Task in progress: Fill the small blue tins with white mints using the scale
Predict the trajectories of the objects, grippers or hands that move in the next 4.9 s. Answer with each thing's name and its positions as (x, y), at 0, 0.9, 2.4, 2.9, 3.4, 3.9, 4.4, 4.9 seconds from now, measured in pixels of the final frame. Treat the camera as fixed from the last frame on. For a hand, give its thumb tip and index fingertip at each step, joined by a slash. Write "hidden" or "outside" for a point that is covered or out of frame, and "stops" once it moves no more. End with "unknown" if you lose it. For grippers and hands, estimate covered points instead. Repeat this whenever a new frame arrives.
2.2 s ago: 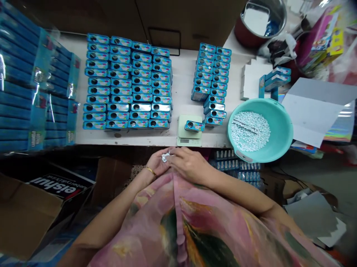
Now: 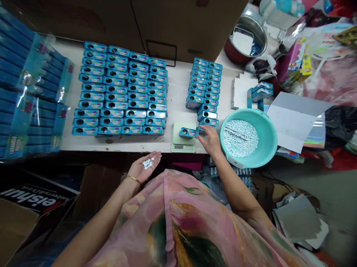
small blue tin: (195, 101) (195, 101) (190, 99) (179, 126) (185, 129) stops
handful of white mints: (148, 163) (160, 155) (122, 167) (144, 162) (155, 160) (148, 159) (170, 138) (173, 136)
left hand: (149, 158)/(154, 151) (161, 146)/(168, 142) (120, 158)/(126, 153) (144, 154)/(151, 148) (156, 153)/(162, 148) (148, 151)/(154, 146) (170, 128)/(176, 126) unknown
right hand: (199, 135)/(200, 127) (191, 131)/(187, 128) (191, 99)/(191, 97) (184, 127)/(182, 128) (186, 153)/(185, 148) (190, 135)/(192, 124) (183, 140)/(174, 135) (181, 143)/(171, 141)

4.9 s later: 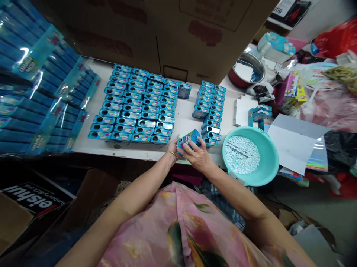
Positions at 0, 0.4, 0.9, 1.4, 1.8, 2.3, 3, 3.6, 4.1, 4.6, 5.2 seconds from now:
small blue tin: (189, 140) (192, 140) (194, 143) (188, 143) (191, 144) (191, 144) (191, 144) (191, 144) (191, 143) (184, 100) (184, 97)
handful of white mints: (178, 146) (180, 145) (181, 147) (165, 155) (163, 169) (165, 178) (166, 175) (161, 168) (149, 170) (136, 173) (138, 169)
right hand: (186, 154)/(177, 150) (193, 148)/(185, 143) (196, 149)/(189, 143) (194, 146)/(194, 140) (188, 163)/(185, 155) (169, 181)/(169, 179) (172, 176)/(169, 174) (200, 142)/(196, 139) (194, 147)/(194, 138) (186, 102)/(185, 96) (200, 111)/(199, 112)

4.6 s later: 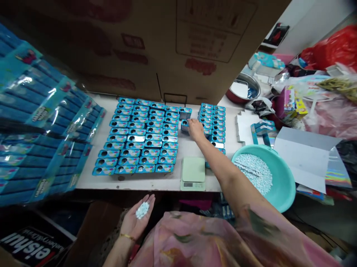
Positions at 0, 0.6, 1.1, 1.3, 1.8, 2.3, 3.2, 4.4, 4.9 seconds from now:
small blue tin: (206, 132) (201, 132) (192, 171) (196, 171) (197, 170) (197, 170) (183, 129) (186, 127) (186, 127)
small blue tin: (206, 126) (206, 126) (206, 126) (206, 126) (206, 126) (206, 126) (206, 126) (194, 165) (197, 168)
handful of white mints: (142, 211) (144, 205) (158, 203) (159, 205) (160, 210) (160, 210) (142, 211) (153, 209) (169, 209)
left hand: (143, 203)/(146, 194) (144, 199)/(149, 191) (158, 196)/(162, 190) (160, 197)/(165, 191) (161, 201)/(166, 194) (160, 202)/(165, 195) (144, 204)/(146, 198) (155, 201)/(159, 197) (170, 200)/(174, 197)
right hand: (189, 127)/(187, 121) (203, 134)/(202, 134) (195, 174)/(193, 172) (204, 178)/(201, 173) (212, 183)/(211, 175) (206, 177)/(207, 164) (190, 131)/(188, 124) (200, 165)/(196, 164) (176, 211)/(171, 204)

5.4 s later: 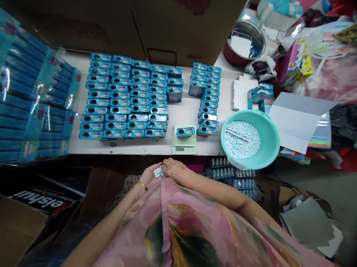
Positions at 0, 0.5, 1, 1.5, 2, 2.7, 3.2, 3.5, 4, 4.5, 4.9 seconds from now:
small blue tin: (185, 132) (185, 132) (185, 132) (184, 132) (173, 99) stops
small blue tin: (196, 87) (196, 87) (196, 87) (196, 87) (196, 87) (189, 105) (185, 135) (183, 136) (186, 135) stops
handful of white mints: (158, 171) (167, 155) (156, 156) (136, 168) (127, 167) (136, 165) (145, 164) (145, 167) (157, 169) (158, 173) (160, 172)
left hand: (162, 164)/(164, 163) (168, 149)/(171, 146) (156, 151)/(161, 147) (136, 162)/(140, 155) (126, 162)/(130, 155) (135, 160)/(140, 153) (144, 159)/(149, 152) (145, 161)/(150, 155) (158, 163)/(164, 158) (163, 165)/(165, 166) (164, 165)/(166, 165)
right hand: (165, 171)/(164, 169) (174, 152)/(170, 150) (188, 131)/(186, 125) (189, 137)/(186, 126) (178, 101)/(177, 94) (194, 107)/(190, 107) (190, 137)/(189, 133) (186, 136)/(185, 135) (171, 171)/(168, 168) (166, 172)/(165, 171) (166, 175)/(166, 173)

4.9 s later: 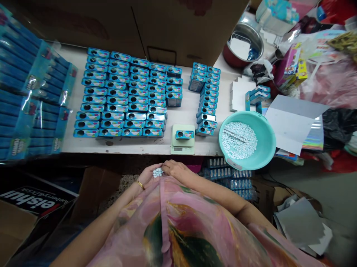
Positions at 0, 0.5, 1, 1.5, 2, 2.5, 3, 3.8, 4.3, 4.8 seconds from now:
small blue tin: (185, 135) (185, 135) (178, 135) (179, 136) (183, 135) (186, 136) (186, 136) (172, 105) stops
small blue tin: (197, 82) (197, 82) (197, 82) (197, 82) (197, 82) (197, 82) (197, 82) (197, 82) (194, 81) (181, 126)
handful of white mints: (158, 172) (158, 166) (166, 144) (168, 143) (159, 150) (154, 165) (158, 166) (144, 167) (134, 174) (147, 162)
left hand: (162, 165)/(164, 165) (160, 160)/(165, 156) (166, 137)/(169, 134) (170, 136)/(173, 133) (160, 143)/(162, 140) (154, 159)/(158, 156) (159, 160)/(164, 157) (145, 161)/(149, 155) (134, 167)/(138, 162) (148, 156)/(152, 151)
right hand: (164, 175)/(164, 173) (187, 146)/(188, 136) (178, 143)/(171, 139) (180, 146)/(172, 141) (186, 138)/(187, 132) (192, 156)/(188, 152) (184, 165)/(183, 165) (177, 108)/(174, 101) (194, 78)/(193, 82) (187, 128)/(182, 127)

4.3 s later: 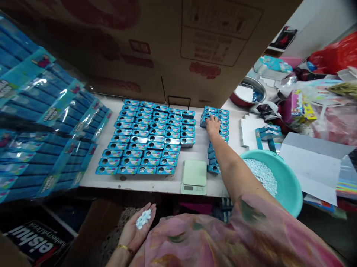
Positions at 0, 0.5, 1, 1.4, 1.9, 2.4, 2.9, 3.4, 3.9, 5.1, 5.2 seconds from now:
small blue tin: (206, 121) (195, 166) (197, 175) (197, 175) (197, 175) (190, 182) (190, 184) (198, 179) stops
handful of white mints: (143, 219) (159, 206) (161, 212) (162, 216) (167, 212) (175, 189) (179, 185) (169, 198) (162, 210) (174, 204) (171, 205)
left hand: (145, 211)/(149, 203) (160, 198)/(164, 192) (166, 201)/(171, 195) (166, 207)/(171, 203) (168, 203)/(172, 201) (176, 180)/(178, 178) (182, 175)/(185, 173) (169, 189)/(172, 187) (162, 200)/(166, 198) (174, 195)/(179, 191) (173, 197)/(177, 193)
right hand: (206, 120)/(205, 122) (201, 170)/(196, 167) (169, 216)/(164, 207) (169, 217)/(168, 212) (183, 206)/(182, 197) (193, 186)/(188, 180) (195, 187)/(189, 180) (202, 185)/(203, 174) (221, 190)/(217, 186) (200, 179)/(196, 176) (203, 180)/(200, 177)

